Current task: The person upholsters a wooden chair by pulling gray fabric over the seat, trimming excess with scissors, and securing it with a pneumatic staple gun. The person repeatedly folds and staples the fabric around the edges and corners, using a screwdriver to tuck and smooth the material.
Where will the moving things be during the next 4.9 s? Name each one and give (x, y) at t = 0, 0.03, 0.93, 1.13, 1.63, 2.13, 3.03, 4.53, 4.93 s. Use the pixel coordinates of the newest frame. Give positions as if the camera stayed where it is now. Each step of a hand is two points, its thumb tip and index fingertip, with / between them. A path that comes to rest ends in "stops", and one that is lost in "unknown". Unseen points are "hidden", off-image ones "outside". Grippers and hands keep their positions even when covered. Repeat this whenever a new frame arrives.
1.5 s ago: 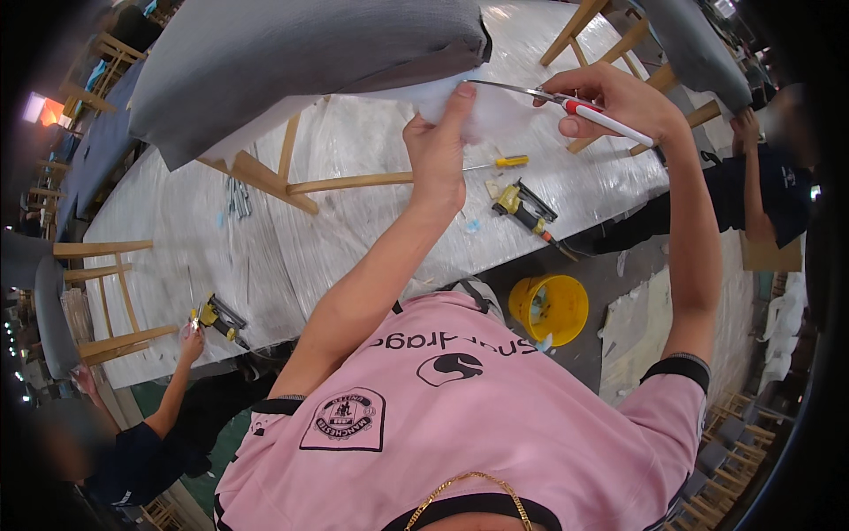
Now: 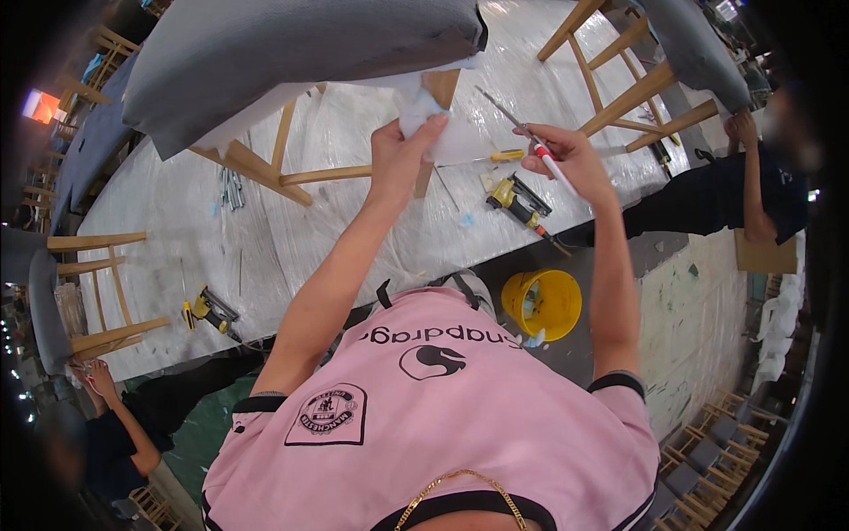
red and white handled scissors: (535, 143) (533, 146) (503, 221) (550, 269) (610, 284) (607, 63) outside outside outside
piece of white batting: (444, 130) (442, 135) (485, 219) (541, 261) (549, 308) hidden hidden hidden hidden
left hand: (441, 120)/(442, 125) (439, 126)/(438, 131) (478, 222)/(479, 208) (439, 182)/(446, 153) outside outside outside stops
right hand: (519, 164)/(518, 134) (516, 166)/(515, 136) (489, 226)/(499, 211) (544, 262)/(554, 258) (606, 277)/(605, 282) (597, 73)/(592, 57) outside outside outside

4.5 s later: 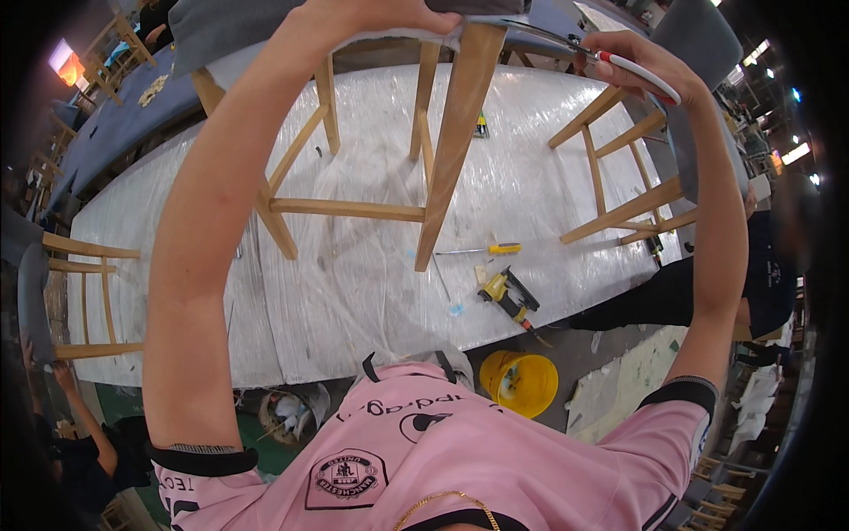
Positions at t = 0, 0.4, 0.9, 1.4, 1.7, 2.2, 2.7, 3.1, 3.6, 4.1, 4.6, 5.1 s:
red and white handled scissors: (592, 53) (588, 54) (587, 53) (580, 52) (586, 52) (582, 50) (574, 50) (573, 56) (515, 48) (492, 49) (500, 50) (548, 138)
right hand: (601, 78)/(577, 59) (598, 77)/(576, 66) (599, 79)/(577, 63) (587, 70)/(569, 58) (592, 68)/(577, 61) (589, 68)/(572, 54) (577, 67)/(566, 61) (571, 74)/(569, 68) (506, 32)/(528, 6) (491, 36)/(512, 10) (490, 38)/(520, 15) (527, 142)/(546, 129)

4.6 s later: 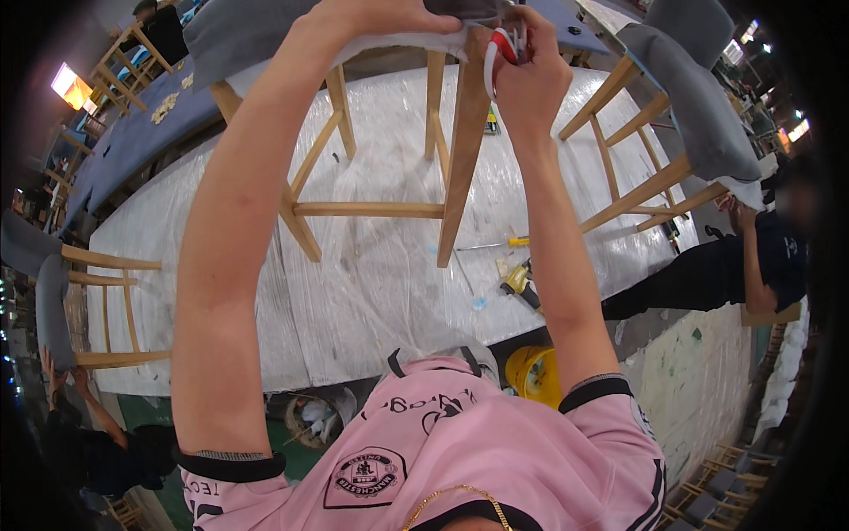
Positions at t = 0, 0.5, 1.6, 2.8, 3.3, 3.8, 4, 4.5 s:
red and white handled scissors: (501, 45) (556, 127) (544, 253) (521, 152) (519, 151) (522, 149) (531, 150) (521, 176)
left hand: (448, 21)/outside (450, 20)/outside (474, 35)/outside (464, 221)/(443, 105) stops
right hand: (491, 35)/(516, 11) (537, 132)/(553, 118) (538, 260)/(535, 248) (552, 178)/(503, 151) (556, 182)/(499, 153) (552, 174)/(504, 156) (564, 181)/(515, 156) (548, 199)/(510, 178)

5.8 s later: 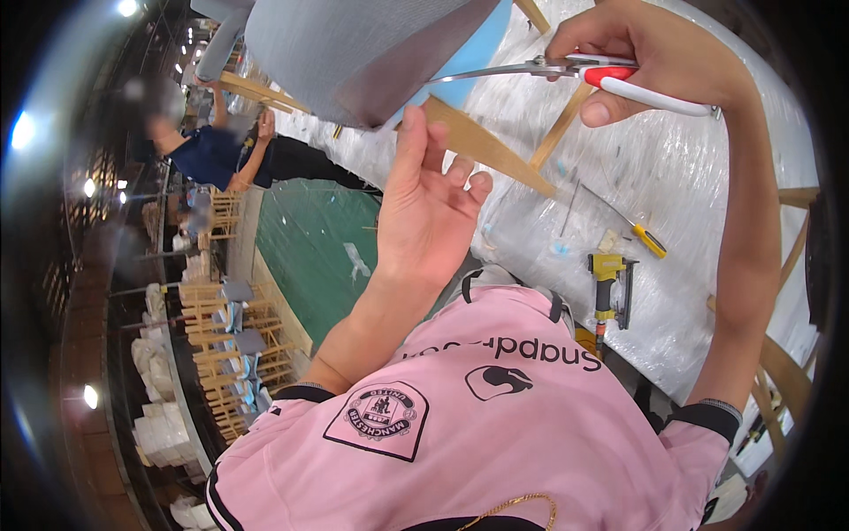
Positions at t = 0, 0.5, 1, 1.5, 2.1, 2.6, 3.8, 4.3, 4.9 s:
red and white handled scissors: (570, 70) (539, 44) (537, 31) (459, 43) (439, 53) (471, 91) (568, 139) (639, 255) (643, 277)
small strip of blue foam and batting: (413, 102) (416, 100) (428, 93) (414, 102) (417, 101) (416, 112) (491, 215) hidden hidden
left hand: (397, 121)/(421, 102) (413, 105)/(428, 107) (424, 101)/(439, 108) (417, 104)/(437, 121) (422, 107)/(436, 107) (416, 117)/(432, 122) (493, 205)/(497, 203) (486, 241)/(507, 205) (405, 91)/(364, 52)
right hand: (584, 131)/(562, 82) (584, 113)/(581, 71) (597, 85)/(545, 39) (557, 105)/(509, 47) (527, 94)/(516, 61) (567, 156)/(559, 80) (552, 173)/(552, 131) (629, 259)/(646, 250) (500, 133)/(493, 121)

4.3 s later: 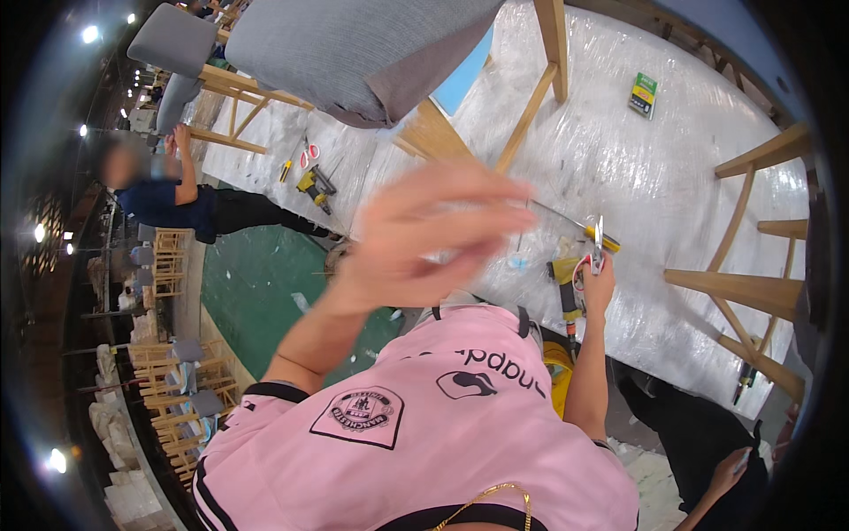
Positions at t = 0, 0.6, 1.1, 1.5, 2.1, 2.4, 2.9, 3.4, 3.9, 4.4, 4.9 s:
red and white handled scissors: (596, 255) (605, 270) stops
left hand: (491, 235)/(516, 194) (410, 99)/(380, 58) (401, 77)/(355, 91) (396, 72)/(357, 89) (399, 73)/(361, 88) (398, 74)/(362, 90) (402, 79)/(357, 92) (420, 94)/(390, 30) (406, 118)/(390, 25) (400, 128)/(366, 31) (399, 109)/(370, 19)
right hand: (586, 262)/(601, 250) (478, 147)/(467, 138) (420, 110)/(405, 104) (398, 113)/(408, 107) (401, 110)/(395, 121) (406, 111)/(403, 120) (385, 132)/(397, 116) (400, 128)/(413, 128) (556, 290)/(558, 290) (572, 312)/(575, 316) (389, 146)/(409, 140)

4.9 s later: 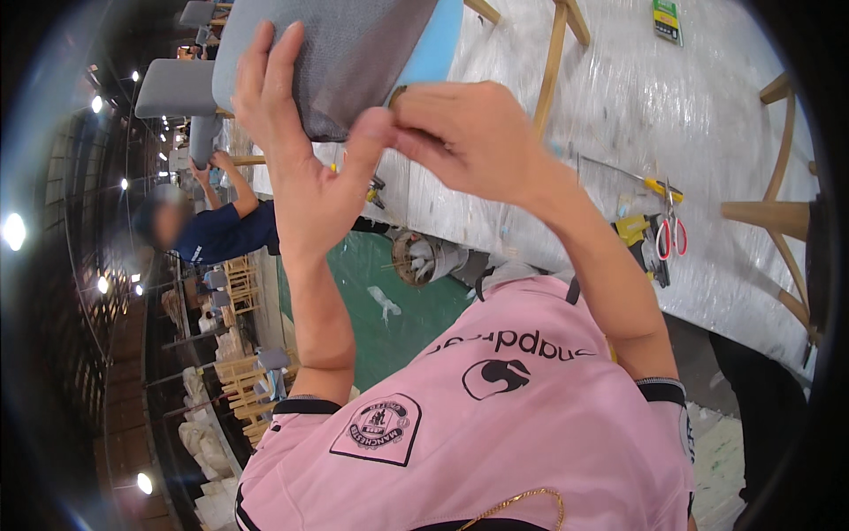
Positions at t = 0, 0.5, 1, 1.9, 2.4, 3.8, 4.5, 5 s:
left hand: (374, 106)/(298, 27) (403, 131)/(327, 26) (399, 113)/(328, 25) (400, 122)/(286, 25) (396, 125)/(313, 20) (405, 120)/(344, 28) (439, 191)/(452, 188) (426, 147)/(464, 167)
right hand: (385, 145)/(407, 132) (635, 308)/(640, 310) (591, 210)/(593, 199) (417, 85)/(425, 90) (416, 89)/(423, 91) (415, 84)/(423, 89) (485, 97)/(483, 139) (488, 97)/(478, 147)

